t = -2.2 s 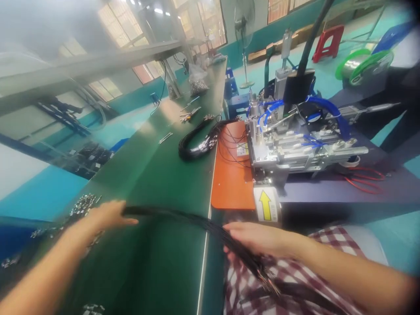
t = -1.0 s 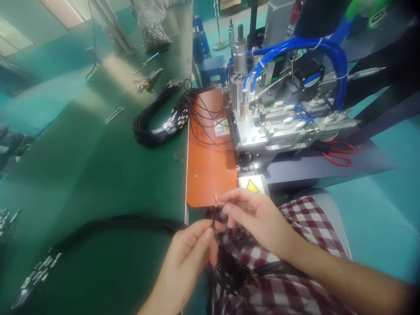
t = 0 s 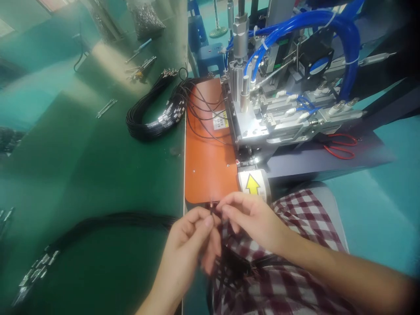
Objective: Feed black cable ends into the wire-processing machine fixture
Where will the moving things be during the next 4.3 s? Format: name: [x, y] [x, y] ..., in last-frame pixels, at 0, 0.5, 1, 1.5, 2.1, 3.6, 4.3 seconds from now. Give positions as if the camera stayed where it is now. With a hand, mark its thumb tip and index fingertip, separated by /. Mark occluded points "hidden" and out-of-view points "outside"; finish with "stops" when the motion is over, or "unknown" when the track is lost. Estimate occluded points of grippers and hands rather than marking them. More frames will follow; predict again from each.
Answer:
black cable with stripped end: [213, 216] [234, 228] [209, 193] [200, 188] [200, 185] [213, 194] [227, 203]
left hand: [213, 214]/[217, 225] [229, 234]/[237, 226] [214, 205]/[218, 209] [204, 196]/[213, 208] [206, 193]/[211, 206] [217, 199]/[215, 210] [231, 209]/[231, 221]
right hand: [222, 208]/[219, 213] [241, 232]/[241, 239] [239, 211]/[236, 220] [187, 176]/[198, 188] [192, 176]/[205, 193] [211, 184]/[213, 186] [229, 203]/[228, 198]

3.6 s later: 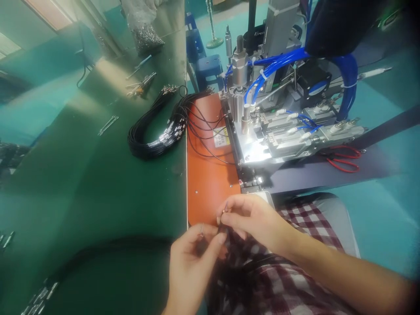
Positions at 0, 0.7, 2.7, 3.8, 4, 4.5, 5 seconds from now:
bundle of black cables: [135, 242] [135, 242] [135, 242] [135, 242] [135, 242] [139, 244] [165, 228]
black cable with stripped end: [219, 227] [235, 241] hidden [240, 181] [220, 175] [223, 184] [247, 195]
left hand: [223, 233]/[222, 244] [239, 248]/[240, 261] unknown
right hand: [218, 219]/[219, 220] [237, 242]/[236, 235] [285, 287]/[260, 287] [284, 194]/[278, 193] [273, 294]/[258, 270] outside/[233, 281] [278, 277]/[265, 269]

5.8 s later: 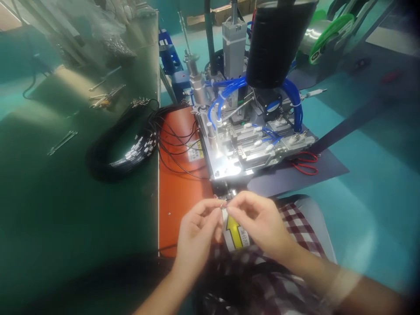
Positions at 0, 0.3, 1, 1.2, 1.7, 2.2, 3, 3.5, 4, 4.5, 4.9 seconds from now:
black cable with stripped end: [219, 207] [219, 208] [220, 209] [223, 215] [229, 223] [223, 214] [224, 213] [223, 212] [224, 214] [229, 203] [232, 194]
left hand: [222, 209]/[224, 208] [223, 209]/[223, 208] [221, 210]/[220, 212] [226, 215]/[223, 213] [236, 223]/[232, 228] [226, 212]/[223, 220] [227, 213]/[225, 219] [225, 214]/[222, 218] [226, 215]/[222, 222] [234, 205]/[230, 213] [233, 196]/[229, 201]
right hand: [227, 207]/[229, 214] [227, 209]/[228, 216] [227, 209]/[228, 216] [229, 216]/[233, 224] [235, 218]/[229, 225] [230, 214]/[229, 216] [227, 213]/[229, 214] [224, 214]/[230, 220] [230, 214]/[236, 223] [235, 202]/[235, 212] [237, 190]/[238, 197]

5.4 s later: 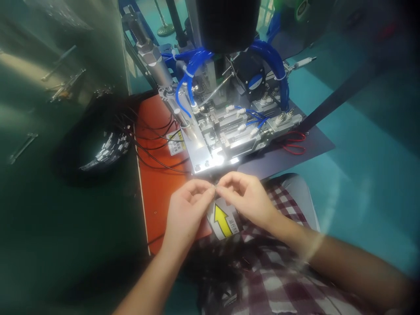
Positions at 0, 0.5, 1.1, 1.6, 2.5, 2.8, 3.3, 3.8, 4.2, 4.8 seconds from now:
black cable with stripped end: [214, 187] [211, 193] [209, 196] [211, 189] [216, 185] stops
left hand: [216, 188]/[212, 192] [212, 189]/[210, 196] [211, 190]/[209, 198] [208, 196]/[210, 194] [210, 191]/[215, 188] [208, 190]/[215, 187] [207, 192]/[215, 185] [204, 193]/[214, 187] [207, 194]/[216, 186] [203, 196]/[216, 186]
right hand: [217, 190]/[219, 192] [212, 193]/[216, 196] [215, 195]/[218, 201] [219, 185]/[223, 190] [224, 185]/[226, 187] stops

